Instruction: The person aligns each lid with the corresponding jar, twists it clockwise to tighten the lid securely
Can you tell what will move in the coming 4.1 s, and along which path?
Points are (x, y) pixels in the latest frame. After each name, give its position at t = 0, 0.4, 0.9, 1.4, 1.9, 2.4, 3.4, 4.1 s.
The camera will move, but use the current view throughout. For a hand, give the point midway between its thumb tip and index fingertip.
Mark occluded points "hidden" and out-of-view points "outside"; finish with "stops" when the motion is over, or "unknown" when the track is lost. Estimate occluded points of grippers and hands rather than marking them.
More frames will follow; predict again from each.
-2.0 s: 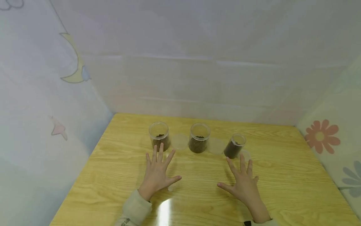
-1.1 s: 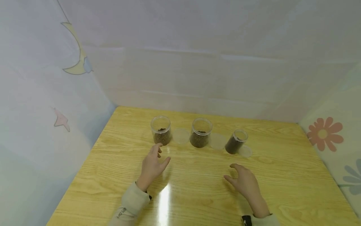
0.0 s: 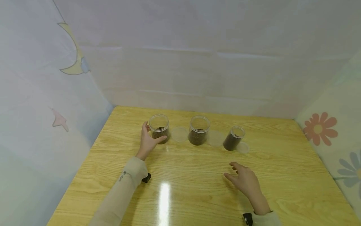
right hand: (231, 171) (231, 171) (225, 167) (209, 163) (193, 156) (187, 149) (179, 142) (178, 136)

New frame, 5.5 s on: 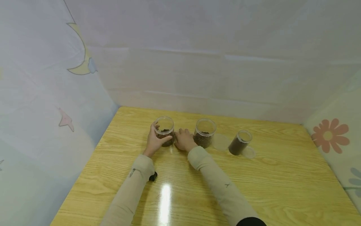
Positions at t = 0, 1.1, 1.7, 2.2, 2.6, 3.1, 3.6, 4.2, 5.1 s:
wide clear jar of coffee beans: (165, 131) (164, 133) (163, 134) (163, 135) (164, 136) (164, 138) (164, 140) (165, 142) (169, 147)
wide clear plastic lid: hidden hidden hidden hidden hidden hidden (184, 151) (185, 153) (191, 158)
left hand: (167, 127) (166, 130) (166, 131) (166, 131) (166, 133) (166, 135) (167, 137) (168, 140) (171, 146)
right hand: (178, 138) (177, 142) (178, 144) (179, 146) (180, 148) (181, 150) (181, 151) (182, 152) (188, 157)

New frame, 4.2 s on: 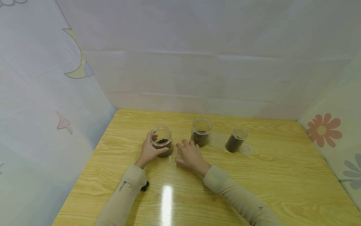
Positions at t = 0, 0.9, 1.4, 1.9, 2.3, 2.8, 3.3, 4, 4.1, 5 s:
wide clear jar of coffee beans: (162, 141) (166, 147) (167, 148) (169, 149) (170, 151) (172, 152) (174, 153) (178, 155) (178, 155) (183, 156)
wide clear plastic lid: (183, 152) (188, 156) (190, 157) (192, 157) (195, 158) (198, 158) (201, 159) (204, 160) (204, 160) (210, 161)
left hand: (165, 139) (168, 145) (170, 147) (172, 148) (174, 150) (176, 151) (178, 152) (182, 153) (183, 153) (187, 155)
right hand: (180, 151) (185, 156) (186, 157) (189, 157) (191, 157) (196, 157) (198, 158) (202, 159) (202, 159) (207, 159)

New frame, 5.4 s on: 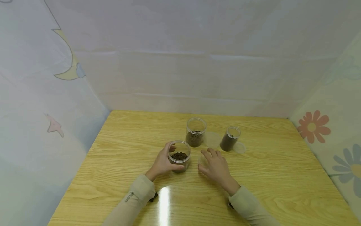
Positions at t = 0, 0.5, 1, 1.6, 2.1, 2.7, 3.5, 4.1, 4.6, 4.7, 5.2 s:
wide clear jar of coffee beans: (179, 156) (181, 156) (182, 156) (184, 157) (187, 158) (187, 158) (189, 158) (190, 156) stops
wide clear plastic lid: (206, 160) (208, 160) (210, 160) (212, 160) (214, 160) (216, 159) (218, 156) stops
left hand: (184, 155) (185, 155) (187, 156) (190, 156) (192, 157) (193, 157) stops
right hand: (204, 158) (205, 158) (207, 158) (209, 158) (211, 158) (213, 157) (216, 155) stops

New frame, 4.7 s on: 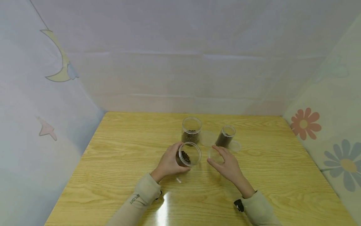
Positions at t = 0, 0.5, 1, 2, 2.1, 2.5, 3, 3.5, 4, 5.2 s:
wide clear plastic lid: (216, 154) (216, 155) (213, 154) (205, 154) (203, 154) (199, 154) (196, 155) (196, 155) (196, 156) (197, 158)
right hand: (214, 154) (214, 154) (211, 154) (201, 153) (200, 153) (196, 155) (194, 155) (194, 156) (193, 156) (197, 151)

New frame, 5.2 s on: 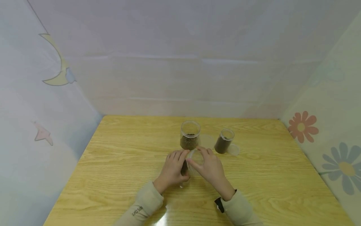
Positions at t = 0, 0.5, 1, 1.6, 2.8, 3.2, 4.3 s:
right hand: (196, 155) (199, 156) (199, 155) (199, 165) (197, 162) (198, 159) (198, 157)

